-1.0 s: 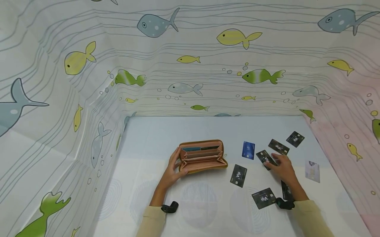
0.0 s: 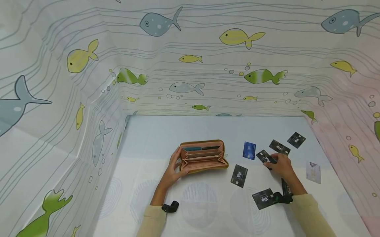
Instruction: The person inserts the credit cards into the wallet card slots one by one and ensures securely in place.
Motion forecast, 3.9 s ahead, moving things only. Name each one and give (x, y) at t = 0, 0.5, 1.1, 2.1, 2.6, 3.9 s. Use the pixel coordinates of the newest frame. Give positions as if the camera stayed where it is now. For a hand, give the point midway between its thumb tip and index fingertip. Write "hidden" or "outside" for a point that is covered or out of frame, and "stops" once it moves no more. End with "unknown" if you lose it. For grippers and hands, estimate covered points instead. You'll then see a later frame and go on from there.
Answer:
black VIP card: (265, 159) (266, 160) (269, 156) (237, 139) (220, 137) (210, 141)
right hand: (266, 161) (271, 159) (273, 154) (239, 137) (222, 134) (210, 139)

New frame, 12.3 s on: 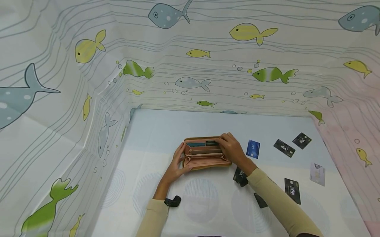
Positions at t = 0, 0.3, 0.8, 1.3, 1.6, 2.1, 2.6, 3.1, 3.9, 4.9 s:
right hand: (213, 141) (213, 141) (213, 142) (214, 142) (216, 142) (249, 139) (283, 142) (291, 144) (287, 149) (288, 152)

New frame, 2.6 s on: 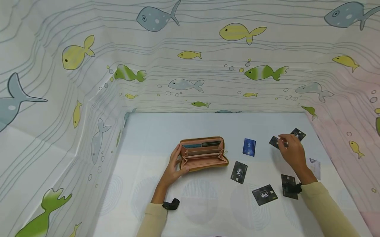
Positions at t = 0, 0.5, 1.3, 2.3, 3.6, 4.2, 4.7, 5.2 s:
black VIP card: (276, 142) (276, 142) (280, 143) (279, 145) (276, 139) (245, 130) (218, 135) (208, 138)
right hand: (278, 139) (286, 141) (282, 145) (283, 149) (280, 140) (249, 131) (220, 134) (208, 136)

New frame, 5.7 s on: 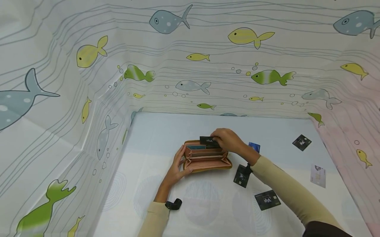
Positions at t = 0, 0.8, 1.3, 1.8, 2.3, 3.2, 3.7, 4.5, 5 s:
black VIP card: (209, 141) (203, 142) (200, 142) (195, 143) (194, 143) (194, 141) (198, 139) (204, 137) (205, 139)
right hand: (208, 138) (202, 139) (199, 139) (195, 140) (193, 140) (193, 139) (196, 135) (202, 132) (201, 134)

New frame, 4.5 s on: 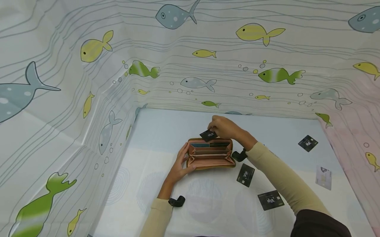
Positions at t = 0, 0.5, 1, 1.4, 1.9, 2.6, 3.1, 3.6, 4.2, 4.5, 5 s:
black VIP card: (208, 135) (209, 137) (205, 139) (201, 139) (199, 142) stops
right hand: (207, 130) (206, 132) (202, 134) (199, 137) (197, 140) (196, 140) (196, 138) (197, 137) (198, 138) stops

